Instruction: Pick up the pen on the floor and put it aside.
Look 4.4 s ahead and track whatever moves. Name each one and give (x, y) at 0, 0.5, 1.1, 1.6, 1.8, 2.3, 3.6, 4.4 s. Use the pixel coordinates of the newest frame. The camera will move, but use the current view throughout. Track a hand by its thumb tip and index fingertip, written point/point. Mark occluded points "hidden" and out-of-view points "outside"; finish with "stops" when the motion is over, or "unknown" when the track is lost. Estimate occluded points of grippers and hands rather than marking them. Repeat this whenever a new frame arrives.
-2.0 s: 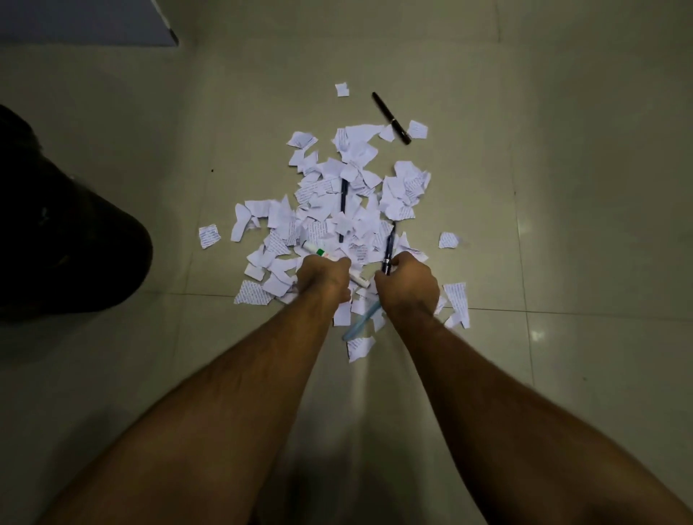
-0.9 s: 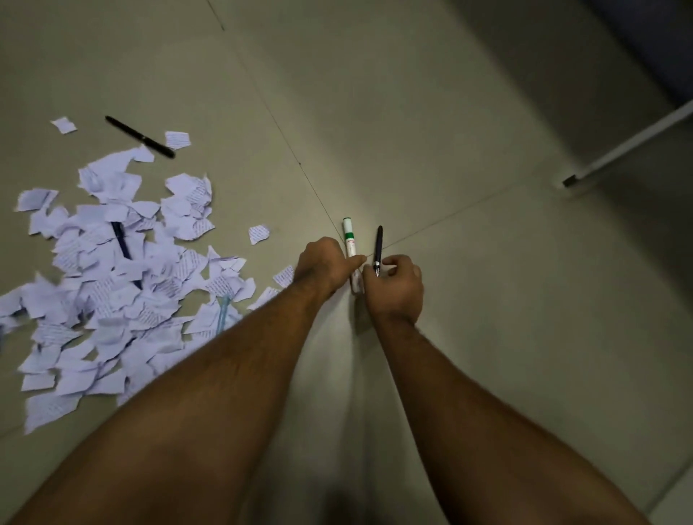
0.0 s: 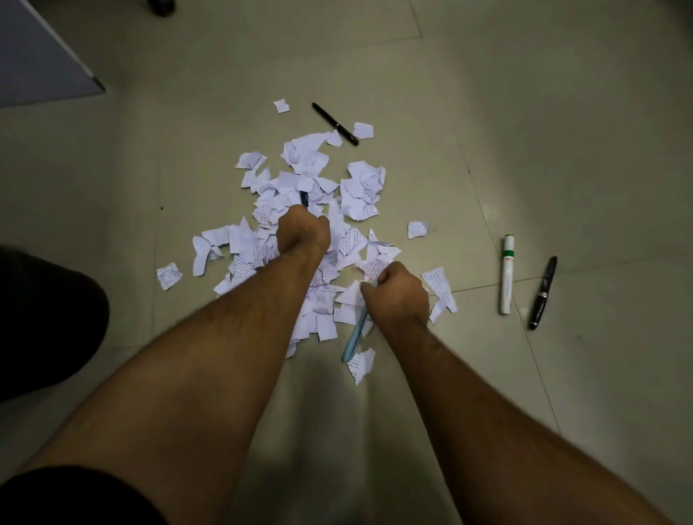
slim black pen: (304, 201) (322, 204) (482, 232) (520, 287) (525, 277) stops
light blue pen: (356, 331) (365, 309) (529, 245) (553, 282) (554, 269) (547, 279) stops
black pen with thin silver ring: (336, 124) (336, 124) (336, 124) (336, 124) (336, 124) (336, 124) (377, 150) (537, 286)
left hand: (320, 214)/(303, 217) (327, 212)/(313, 217) (490, 240)/(481, 253) (539, 278)/(513, 273) (512, 260)/(500, 264) (380, 169)/(381, 172) (404, 148)/(409, 147) (550, 251)/(528, 247)
right hand: (367, 280)/(382, 280) (366, 261)/(377, 259) (508, 267)/(511, 261) (564, 305)/(575, 308) (545, 287)/(551, 280) (422, 211)/(432, 195) (412, 205)/(428, 188) (567, 290)/(561, 279)

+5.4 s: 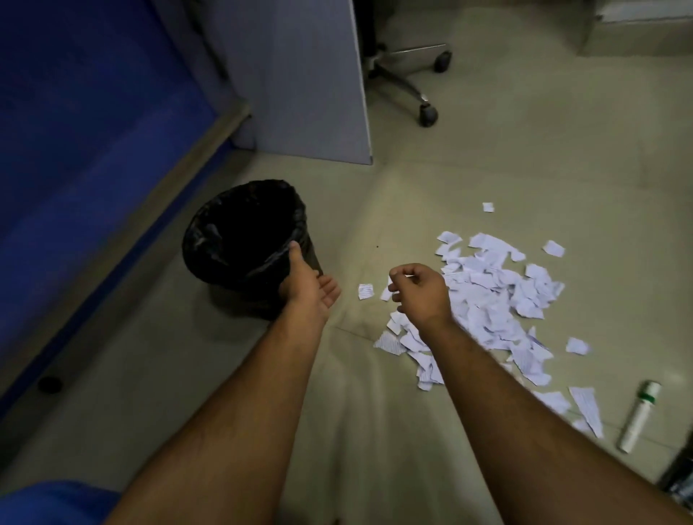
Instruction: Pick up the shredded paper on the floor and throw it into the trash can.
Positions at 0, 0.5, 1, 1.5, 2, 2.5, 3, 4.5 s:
trash can with black liner: (251, 245) (264, 232) (305, 233) (323, 240) stops
handful of torn paper scraps: hidden hidden hidden hidden hidden (481, 338) (487, 327) (324, 209)
left hand: (300, 242)/(325, 271) (298, 249)/(324, 248) (329, 254)/(355, 254) (360, 253)/(386, 260) (443, 302)/(442, 301) (479, 359)/(474, 321) (468, 320)/(473, 313) (320, 206)/(313, 200)
right hand: (393, 273)/(390, 276) (374, 267)/(371, 270) (408, 274)/(404, 276) (417, 261)/(412, 263) (463, 300)/(461, 299) (481, 357)/(499, 328) (504, 337)/(504, 324) (327, 216)/(332, 211)

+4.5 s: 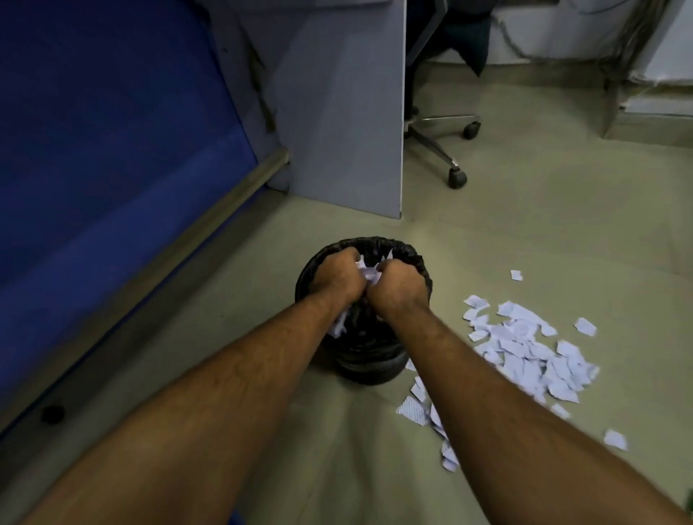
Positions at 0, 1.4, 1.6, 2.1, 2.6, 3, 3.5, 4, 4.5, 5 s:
handful of torn paper scraps: hidden (496, 424) (484, 424) (486, 427) (510, 404) (450, 275) (378, 318) hidden hidden hidden
handful of torn paper scraps: hidden hidden hidden hidden hidden hidden hidden (524, 482) (545, 503) (523, 483)
left hand: (366, 270)/(359, 262) (496, 455)/(484, 386) (478, 480)/(474, 401) (462, 439)/(457, 410) (486, 390)/(486, 387) (423, 269)/(427, 277) (364, 284)/(370, 276) (527, 366)/(528, 342) outside/(530, 467) (505, 502)/(508, 447)
right hand: (373, 281)/(377, 275) (489, 449)/(512, 398) (480, 447)/(485, 387) (506, 438)/(496, 432) (538, 420)/(530, 407) (473, 285)/(464, 276) (408, 289)/(390, 275) (548, 362)/(541, 353) outside/(561, 496) (508, 498)/(525, 451)

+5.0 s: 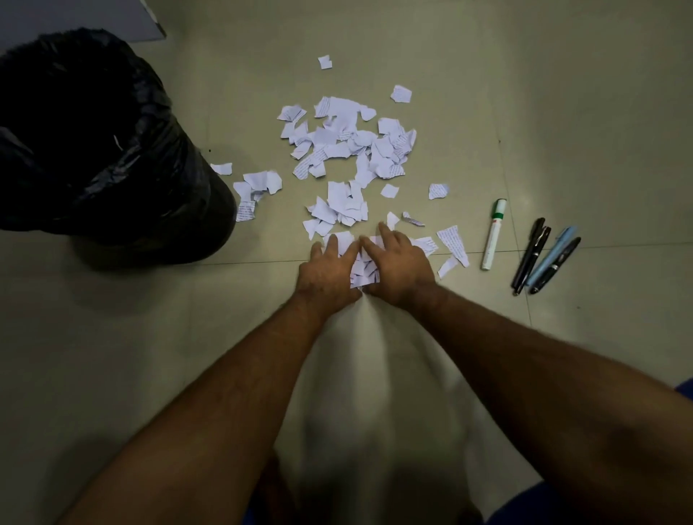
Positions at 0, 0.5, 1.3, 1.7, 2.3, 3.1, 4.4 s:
handful of torn paper scraps: (363, 265) (369, 262) outside outside hidden hidden hidden
left hand: (360, 289)/(352, 243) (356, 269)/(355, 261) (94, 33)/(104, 57) outside (229, 119)/(232, 99) (378, 250)/(350, 215) (346, 236)/(345, 217)
right hand: (359, 284)/(366, 239) (379, 262)/(379, 264) (181, 38)/(189, 61) outside/(18, 78) (264, 105)/(258, 88) (390, 243)/(397, 219) (353, 255)/(348, 216)

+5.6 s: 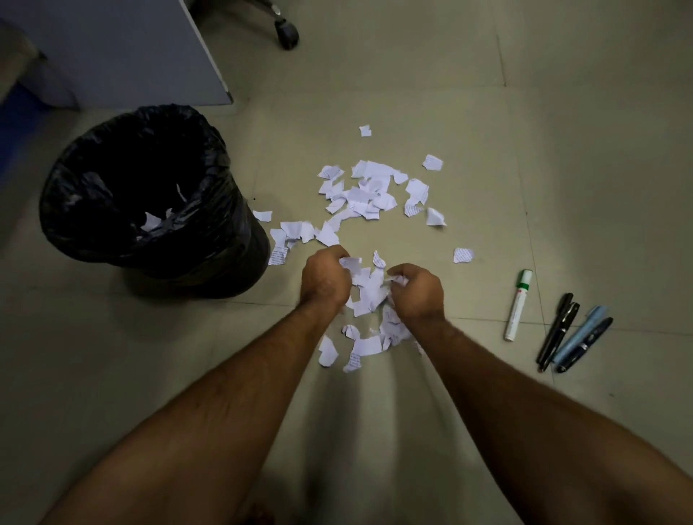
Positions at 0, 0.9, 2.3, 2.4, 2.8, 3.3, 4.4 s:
handful of torn paper scraps: (369, 284) (131, 164) hidden hidden hidden hidden hidden
pile of torn paper scraps: (366, 193) (366, 193) (366, 193) (366, 193) (366, 193) (373, 238) (362, 218)
left hand: (341, 263)/(346, 263) (105, 136)/(97, 128) (380, 330)/(384, 318) (385, 317)/(388, 308) (403, 338)/(409, 325) (353, 260)/(349, 233) (338, 210)/(311, 203)
right hand: (400, 283)/(391, 275) (114, 136)/(112, 122) (397, 321)/(402, 313) (395, 309)/(398, 303) (421, 325)/(417, 319) (401, 261)/(420, 242) (392, 259)/(412, 240)

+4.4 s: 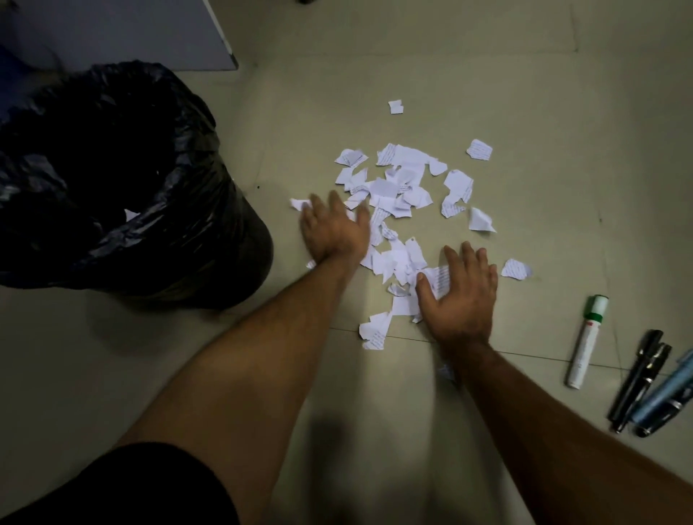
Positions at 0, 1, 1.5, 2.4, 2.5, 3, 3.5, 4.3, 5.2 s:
pile of torn paper scraps: (390, 222) (420, 238) (436, 227) (418, 244) (412, 248) (423, 261) (418, 263) (422, 287) (384, 194)
left hand: (359, 207)/(326, 197) (431, 144)/(411, 125) (476, 148)/(458, 134) (468, 257)/(469, 251) (452, 262)/(457, 247) (469, 373)/(451, 307) (430, 334)/(391, 277) (409, 309)/(410, 287) (338, 196)/(357, 189)
right hand: (425, 275)/(450, 251) (440, 254)/(491, 222) (440, 252)/(497, 224) (442, 267)/(486, 231) (444, 281)/(477, 243) (502, 318)/(517, 290) (446, 320)/(462, 281) (424, 303)/(431, 279) (403, 215)/(397, 214)

